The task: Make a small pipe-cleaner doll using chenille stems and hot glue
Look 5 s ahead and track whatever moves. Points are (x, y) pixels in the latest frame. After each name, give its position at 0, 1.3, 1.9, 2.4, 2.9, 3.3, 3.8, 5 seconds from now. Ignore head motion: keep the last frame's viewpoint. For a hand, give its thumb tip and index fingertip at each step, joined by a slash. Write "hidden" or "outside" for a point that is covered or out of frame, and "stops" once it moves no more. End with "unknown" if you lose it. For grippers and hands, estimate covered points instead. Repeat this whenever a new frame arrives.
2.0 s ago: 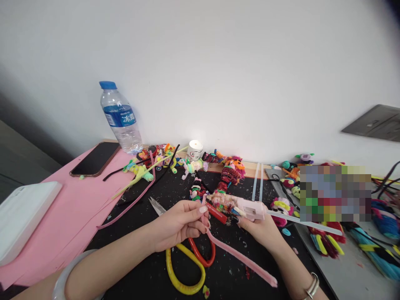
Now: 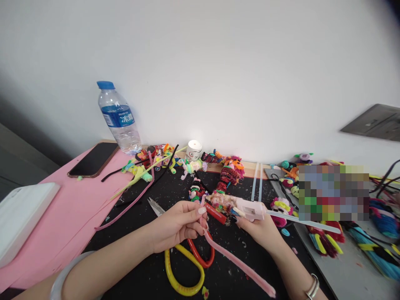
pink pipe cleaner: (224, 253) (190, 254) (186, 258) (186, 258) (185, 258) (185, 259) (185, 260) (186, 264)
pale pink hot glue gun: (244, 208) (250, 188) stops
left hand: (207, 209)/(206, 218) (213, 223)/(213, 233) (214, 232)/(213, 243) (214, 235)/(212, 244) (214, 236)/(212, 245) (213, 236)/(210, 244) stops
right hand: (235, 216)/(235, 220) (257, 192)/(256, 185) (223, 222)/(215, 224) (221, 225)/(214, 228) (221, 227)/(212, 229) (221, 227)/(211, 227) (220, 227)/(213, 230) (220, 231)/(212, 234)

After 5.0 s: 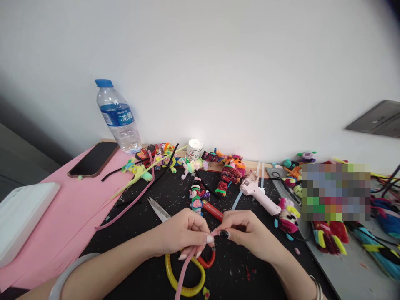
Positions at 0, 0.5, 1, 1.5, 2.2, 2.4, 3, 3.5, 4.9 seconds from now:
pink pipe cleaner: (186, 265) (186, 265) (186, 263) (187, 264) (186, 262) (187, 262) (197, 257) (191, 258) (203, 252)
pale pink hot glue gun: (252, 188) (252, 188) (252, 188) (252, 188) (252, 188) (252, 188) (250, 187) (253, 188) (249, 203)
left hand: (214, 240)/(210, 248) (214, 239)/(210, 247) (214, 237)/(208, 244) (213, 234)/(209, 244) (213, 229)/(207, 239) (213, 229)/(206, 239) (213, 218)/(208, 229) (214, 220)/(213, 224) (207, 212)/(208, 221)
right hand: (220, 232)/(213, 235) (219, 229)/(215, 237) (221, 226)/(214, 230) (224, 219)/(217, 222) (239, 204)/(247, 226) (230, 211)/(225, 211) (256, 193)/(253, 196) (259, 199)/(262, 186) (236, 210)/(231, 203)

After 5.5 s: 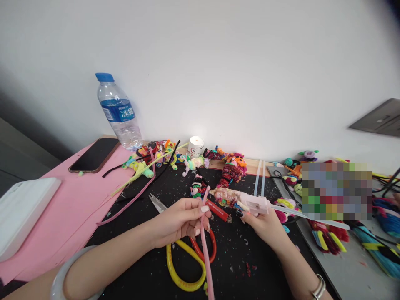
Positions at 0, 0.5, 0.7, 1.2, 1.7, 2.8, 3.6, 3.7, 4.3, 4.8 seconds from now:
pale pink hot glue gun: (248, 202) (246, 203) (247, 203) (251, 201) (247, 202) (251, 201) (247, 203) (247, 203) (247, 204) (261, 179)
right hand: (237, 208)/(233, 207) (235, 211)/(237, 215) (236, 210)/(238, 215) (239, 209)/(233, 205) (237, 211)/(238, 215) (239, 207)/(234, 208) (236, 210)/(234, 211) (236, 211)/(235, 213) (237, 212)/(238, 215) (258, 188)/(266, 175)

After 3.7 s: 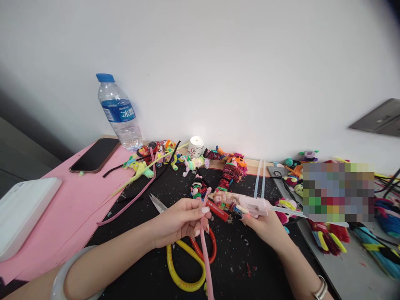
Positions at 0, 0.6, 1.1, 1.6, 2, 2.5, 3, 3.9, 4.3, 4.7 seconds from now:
pink pipe cleaner: (204, 248) (204, 248) (204, 249) (195, 252) (181, 253) (183, 249) (180, 244) (192, 209) (187, 212) (186, 217)
pale pink hot glue gun: (247, 203) (247, 204) (261, 179) (252, 185) stops
left hand: (209, 208)/(209, 218) (209, 209)/(209, 217) (209, 207)/(209, 217) (212, 215)/(212, 226) (215, 229)/(215, 242) (213, 222)/(216, 231) (212, 222)/(214, 234) (209, 216)/(218, 219) (212, 211)/(214, 222) (211, 216)/(208, 232)
right hand: (236, 211)/(235, 214) (238, 212)/(238, 215) (258, 188)/(266, 175) (262, 190)/(260, 179) (231, 209)/(230, 227) (225, 211)/(218, 210) (225, 211)/(218, 211) (229, 209)/(229, 212) (225, 214)/(227, 222) (224, 216)/(226, 224)

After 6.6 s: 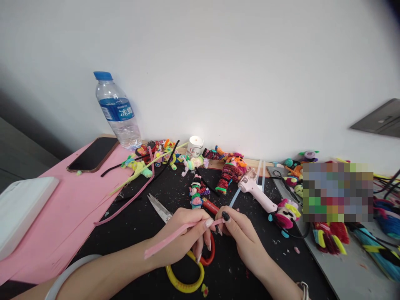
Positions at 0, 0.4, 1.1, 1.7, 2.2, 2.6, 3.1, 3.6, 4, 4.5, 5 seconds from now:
pink pipe cleaner: (179, 232) (179, 232) (179, 232) (180, 238) (179, 239) (178, 242) (190, 240) (181, 233) (181, 252) (195, 247) (211, 244)
pale pink hot glue gun: (251, 185) (251, 185) (251, 185) (251, 185) (251, 185) (251, 185) (251, 185) (251, 185) (251, 185) (250, 185) (271, 177)
left hand: (211, 220)/(210, 236) (212, 221)/(211, 237) (210, 216)/(209, 236) (212, 221)/(210, 241) (210, 220)/(209, 239) (212, 221)/(209, 240) (212, 220)/(223, 220) (203, 197)/(215, 217) (216, 224)/(211, 237) (210, 209)/(211, 220) (209, 207)/(207, 208)
right hand: (224, 213)/(221, 232) (222, 214)/(222, 233) (227, 210)/(224, 229) (221, 216)/(220, 231) (227, 212)/(225, 229) (222, 218)/(222, 231) (230, 213)/(230, 224) (225, 219)/(223, 228) (234, 206)/(234, 221) (253, 196)/(259, 183) (262, 189)/(269, 177)

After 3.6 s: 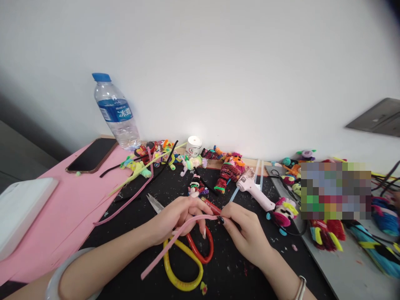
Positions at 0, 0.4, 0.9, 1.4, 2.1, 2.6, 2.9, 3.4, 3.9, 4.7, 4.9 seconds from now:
pink pipe cleaner: (179, 232) (179, 251) (194, 246) (209, 242) (205, 240) (205, 240) (204, 240) (203, 240) (200, 241) (197, 242) (194, 241)
pale pink hot glue gun: (249, 184) (249, 184) (248, 184) (268, 176) (246, 206) (244, 205) (244, 205) (244, 205) (246, 203) (251, 199) (259, 184)
left hand: (201, 197)/(213, 216) (214, 223)/(209, 235) (208, 207)/(210, 219) (207, 206)/(205, 207) (207, 205)/(199, 209) (208, 205)/(198, 209) (207, 204)/(198, 208) (206, 204)/(198, 209) (206, 206)/(198, 212) (207, 207)/(199, 215) (206, 207)/(201, 213)
right hand: (223, 217)/(221, 227) (232, 205)/(232, 219) (251, 195)/(257, 182) (259, 188)/(266, 176) (234, 216)/(236, 211) (231, 215)/(232, 210) (231, 215)/(233, 214) (231, 215)/(233, 214) (233, 214)/(230, 210) (237, 203)/(235, 198) (249, 191)/(251, 181)

